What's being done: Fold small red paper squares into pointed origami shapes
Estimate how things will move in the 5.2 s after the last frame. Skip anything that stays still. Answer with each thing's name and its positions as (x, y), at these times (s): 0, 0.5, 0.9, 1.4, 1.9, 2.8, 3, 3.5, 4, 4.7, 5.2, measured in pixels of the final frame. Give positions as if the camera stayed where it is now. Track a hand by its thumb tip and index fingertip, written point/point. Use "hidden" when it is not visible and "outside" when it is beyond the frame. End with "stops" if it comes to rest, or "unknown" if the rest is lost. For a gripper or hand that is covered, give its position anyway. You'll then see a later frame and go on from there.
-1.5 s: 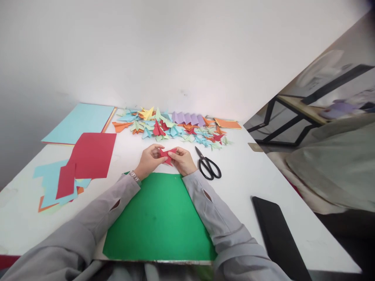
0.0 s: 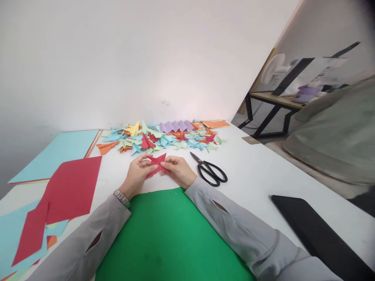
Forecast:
left hand: (159, 164)/(153, 156) (160, 169)/(153, 156) (160, 167)/(155, 160) (162, 169)/(158, 159) (162, 170)/(159, 162) (163, 167)/(161, 166) (161, 163)/(160, 167) (160, 162)/(155, 166) (159, 163)/(153, 166) (158, 160)/(151, 163) (161, 165)/(152, 162)
right hand: (161, 163)/(164, 164) (164, 156)/(169, 161) (162, 160)/(167, 164) (160, 162)/(165, 162) (161, 161)/(165, 157) (161, 166)/(160, 164) (160, 166)/(160, 164) (159, 167)/(158, 165) stops

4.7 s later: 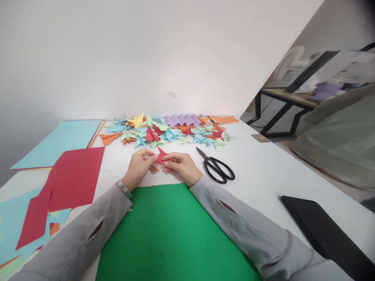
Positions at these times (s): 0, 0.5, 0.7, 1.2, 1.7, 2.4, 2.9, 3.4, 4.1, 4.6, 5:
left hand: (163, 154)/(155, 156) (166, 159)/(156, 156) (165, 160)/(156, 156) (165, 161)/(158, 156) (162, 156)/(157, 156) (165, 159)/(157, 158) (166, 164)/(157, 156) (165, 161)/(159, 155) (165, 162)/(161, 155) (163, 158)/(161, 152) (162, 158)/(159, 152)
right hand: (162, 164)/(162, 160) (162, 163)/(162, 160) (162, 164)/(162, 160) (162, 163)/(158, 153) (162, 162)/(158, 155) stops

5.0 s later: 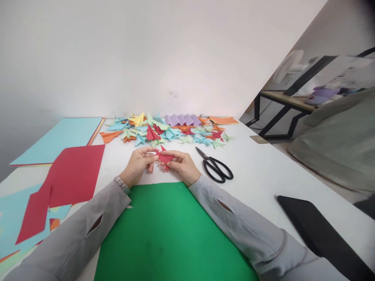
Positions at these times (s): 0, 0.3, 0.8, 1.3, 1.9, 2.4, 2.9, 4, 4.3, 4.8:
left hand: (162, 156)/(159, 151) (162, 156)/(159, 152) (165, 160)/(162, 155) (158, 155)/(159, 151) (161, 153)/(158, 150) (168, 164)/(163, 161) (167, 161)/(162, 160) (166, 160)/(164, 159) stops
right hand: (164, 164)/(160, 154) (166, 160)/(161, 154) (160, 164)/(160, 158) (160, 165)/(159, 155) (166, 155)/(162, 147) (168, 153)/(163, 147) (165, 158)/(162, 157) stops

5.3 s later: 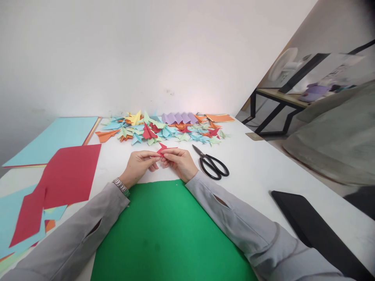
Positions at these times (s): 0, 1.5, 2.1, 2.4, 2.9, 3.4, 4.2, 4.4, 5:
left hand: (162, 157)/(162, 157) (164, 158)/(160, 159) (161, 157)/(158, 157) (160, 156)/(156, 156) (161, 156)/(155, 155) (161, 156)/(153, 155) stops
right hand: (163, 155)/(161, 152) (162, 158)/(160, 155) (160, 162)/(158, 154) stops

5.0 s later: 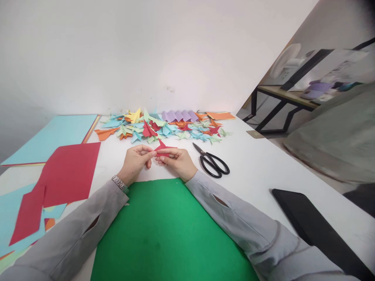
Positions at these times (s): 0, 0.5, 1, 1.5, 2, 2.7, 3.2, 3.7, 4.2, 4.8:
left hand: (160, 152)/(153, 151) (158, 150)/(152, 150) (163, 157)/(155, 149) (160, 153)/(157, 149) (158, 152)/(156, 148) (156, 151)/(156, 149) (163, 157)/(157, 149) (163, 157)/(159, 148) (160, 154)/(159, 145) (150, 141)/(153, 141)
right hand: (158, 158)/(156, 151) (158, 159)/(157, 151) (158, 160)/(156, 153) (159, 159)/(157, 151) (162, 158)/(158, 151) (160, 159)/(158, 152) (157, 161)/(157, 155) (159, 161)/(158, 155) (161, 156)/(159, 147) (165, 152)/(164, 135)

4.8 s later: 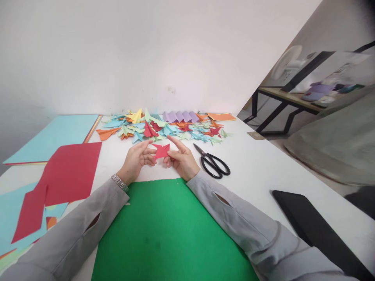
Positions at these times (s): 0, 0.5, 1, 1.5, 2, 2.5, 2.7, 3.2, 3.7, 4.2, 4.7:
left hand: (151, 141)/(154, 141) (162, 155)/(157, 144) (162, 154)/(155, 142) (165, 156)/(157, 143) (162, 155)/(157, 144) (161, 153)/(157, 143) (164, 157)/(160, 145) (161, 156)/(158, 145) (161, 155)/(159, 145) (162, 154)/(159, 145) (163, 159)/(159, 144)
right hand: (166, 152)/(165, 136) (165, 152)/(163, 140) (163, 156)/(163, 145) (162, 156)/(164, 143) (161, 159)/(162, 144) (161, 158)/(163, 144) (162, 157)/(164, 144) (162, 158)/(164, 144) (162, 158)/(164, 144) (161, 158)/(163, 143) (164, 156)/(169, 150)

